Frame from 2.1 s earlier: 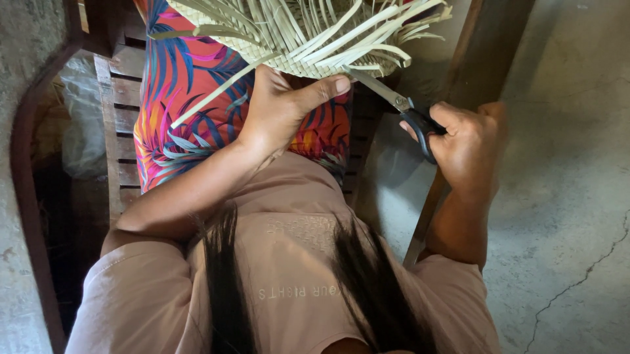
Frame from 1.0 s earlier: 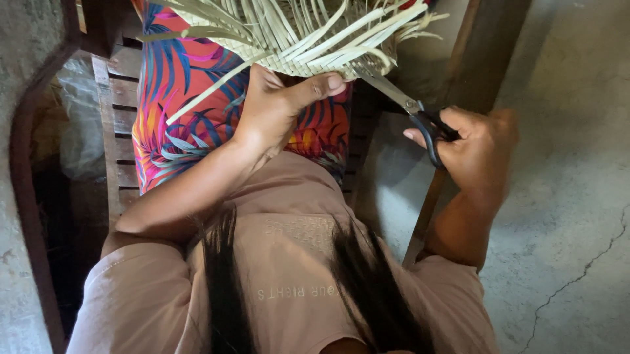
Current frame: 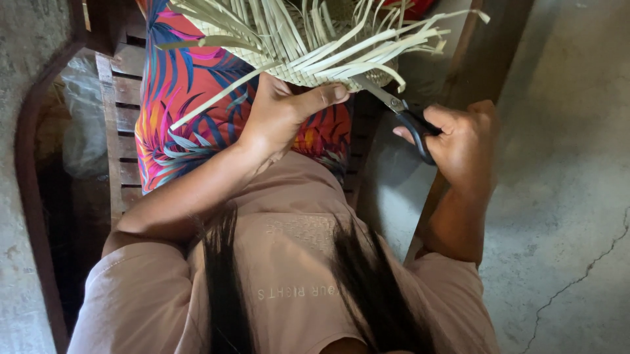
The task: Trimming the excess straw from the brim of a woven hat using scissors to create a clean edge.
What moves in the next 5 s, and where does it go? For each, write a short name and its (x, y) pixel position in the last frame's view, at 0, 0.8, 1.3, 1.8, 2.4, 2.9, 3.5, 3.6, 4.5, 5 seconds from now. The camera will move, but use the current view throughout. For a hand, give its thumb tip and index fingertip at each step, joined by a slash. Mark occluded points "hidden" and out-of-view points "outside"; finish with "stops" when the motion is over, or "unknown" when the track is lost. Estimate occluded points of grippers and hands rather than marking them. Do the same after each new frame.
woven straw hat: (300, 37) (297, 19) (294, 16) (303, 25) (309, 30) (303, 31) stops
black-handled scissors: (400, 108) (467, 54) (401, 112) (413, 121) (410, 122) (407, 114) (409, 111) (409, 111) (409, 107) (412, 114)
left hand: (339, 97)/(336, 77) (308, 69)/(314, 72) (332, 59)/(328, 80) (353, 71)/(341, 83) (362, 75)/(350, 78) (355, 79)/(343, 90) (346, 94)/(347, 88) (348, 93)/(347, 86) (347, 92)/(345, 78) (361, 94)/(351, 80)
right hand: (394, 122)/(434, 138) (399, 76)/(414, 60) (389, 131)/(418, 120) (407, 137)/(432, 134) (406, 137)/(432, 148) (401, 132)/(427, 139) (403, 120)/(431, 135) (403, 120)/(432, 138) (397, 130)/(428, 127) (401, 137)/(435, 134)

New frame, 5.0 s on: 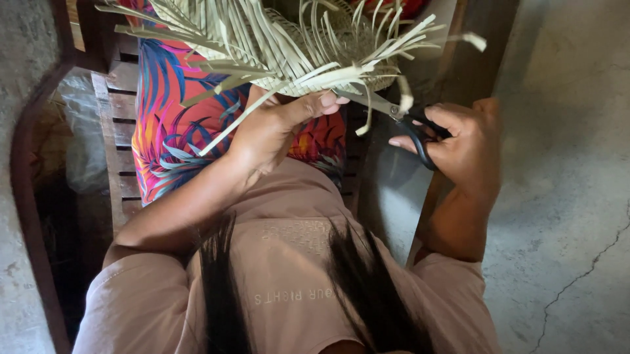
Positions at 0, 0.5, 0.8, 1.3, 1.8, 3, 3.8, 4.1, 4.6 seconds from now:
black-handled scissors: (399, 114) (404, 121) (403, 123) (396, 119) (389, 112) (387, 108) (388, 109) (394, 111) (403, 134)
left hand: (343, 98)/(335, 85) (342, 86)/(335, 81) (335, 91)/(328, 78) (338, 98)/(328, 75) (342, 97)/(326, 70) (337, 104)/(329, 82) (330, 101)/(325, 85) (323, 92)/(323, 94) (319, 87)/(326, 94)
right hand: (389, 138)/(423, 134) (394, 145)/(427, 144) (391, 149)/(423, 145) (387, 144)/(418, 140) (383, 129)/(415, 133) (376, 127)/(414, 134) (381, 129)/(416, 136) (380, 141)/(421, 132) (392, 160)/(429, 154)

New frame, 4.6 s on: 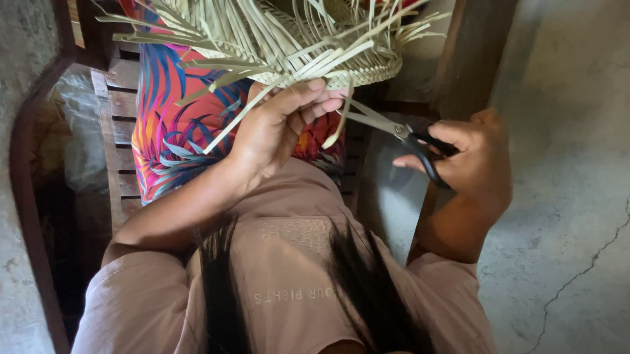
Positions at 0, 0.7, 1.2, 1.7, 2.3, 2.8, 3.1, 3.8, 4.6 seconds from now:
black-handled scissors: (404, 132) (406, 119) (407, 121) (407, 123) (403, 122) (395, 110) (394, 110) (401, 104) (413, 122)
left hand: (320, 85)/(328, 91) (320, 86)/(326, 90) (323, 84)/(332, 86) (327, 84)/(335, 85) (331, 91)/(299, 118) (330, 95)/(301, 101) (335, 96)/(330, 96) (335, 95)/(324, 89) (317, 85)/(329, 87)
right hand: (393, 158)/(430, 151) (392, 150)/(443, 150) (395, 152)/(451, 159) (394, 163)/(450, 162) (391, 155)/(445, 159) (381, 142)/(434, 143) (382, 141)/(427, 138) (388, 140)/(439, 135) (401, 155)/(454, 157)

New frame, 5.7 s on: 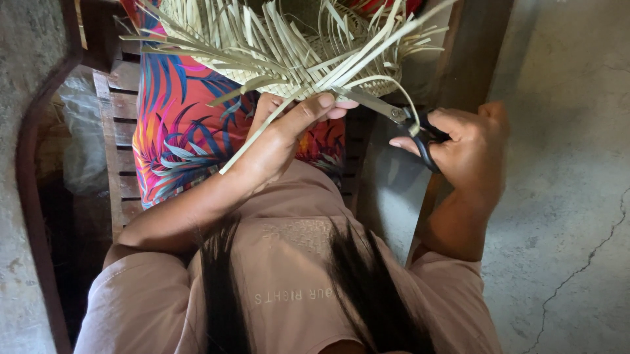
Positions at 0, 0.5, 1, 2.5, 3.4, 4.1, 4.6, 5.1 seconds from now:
black-handled scissors: (402, 116) (409, 117) (413, 114) (418, 124) (416, 118) (412, 116) (408, 118) (406, 118)
right hand: (390, 144)/(430, 141) (399, 146)/(440, 143) (407, 140)/(449, 143) (405, 151)/(449, 151) (406, 149)/(450, 147) (402, 145)/(451, 145) (400, 146)/(441, 142) (397, 148)/(441, 144)

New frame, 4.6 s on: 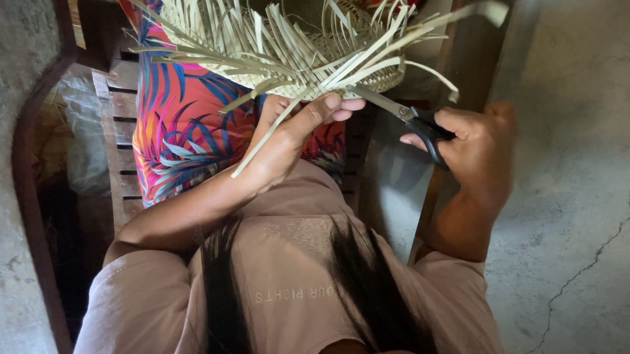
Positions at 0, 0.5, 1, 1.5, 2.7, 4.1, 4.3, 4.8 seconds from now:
woven straw hat: (283, 43) (285, 43) (283, 45) (285, 41) (296, 42) (300, 37) stops
black-handled scissors: (408, 115) (406, 116) (405, 116) (446, 83) (430, 111) (412, 129) (418, 131) (405, 124)
left hand: (335, 98)/(352, 101) (336, 98)/(352, 100) (334, 99)/(350, 107) (334, 96)/(343, 102) (352, 104)/(351, 107) (345, 108)/(355, 97) (344, 102)/(351, 92) (349, 107)/(357, 98)
right hand: (400, 144)/(441, 139) (396, 146)/(441, 141) (396, 144)/(440, 142) (421, 116)/(454, 125) (413, 139)/(446, 142) (395, 156)/(448, 168) (400, 158)/(450, 166) (392, 151)/(445, 163)

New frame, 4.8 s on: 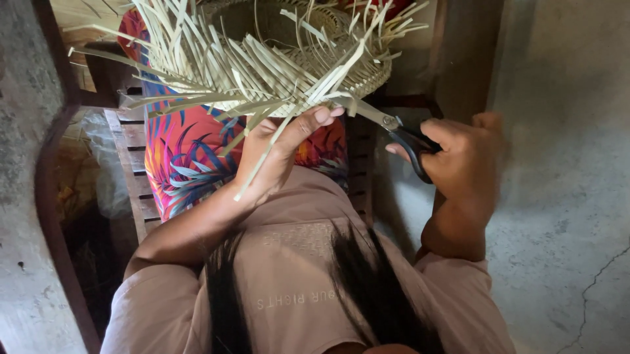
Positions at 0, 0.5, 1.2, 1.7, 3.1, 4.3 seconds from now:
woven straw hat: (271, 54) (272, 58) (270, 58) (270, 57) (259, 29) (260, 43)
black-handled scissors: (393, 124) (388, 122) (381, 119) (391, 116) (424, 75) (387, 116)
left hand: (325, 117)/(335, 106) (308, 127)/(333, 114) (321, 116)/(342, 112) (311, 118)/(331, 111) (287, 83)/(292, 110) (321, 99)/(319, 118)
right hand: (382, 152)/(439, 158) (373, 152)/(430, 151) (373, 151)/(428, 149) (385, 149)/(429, 136) (399, 110)/(437, 123) (383, 134)/(427, 148)

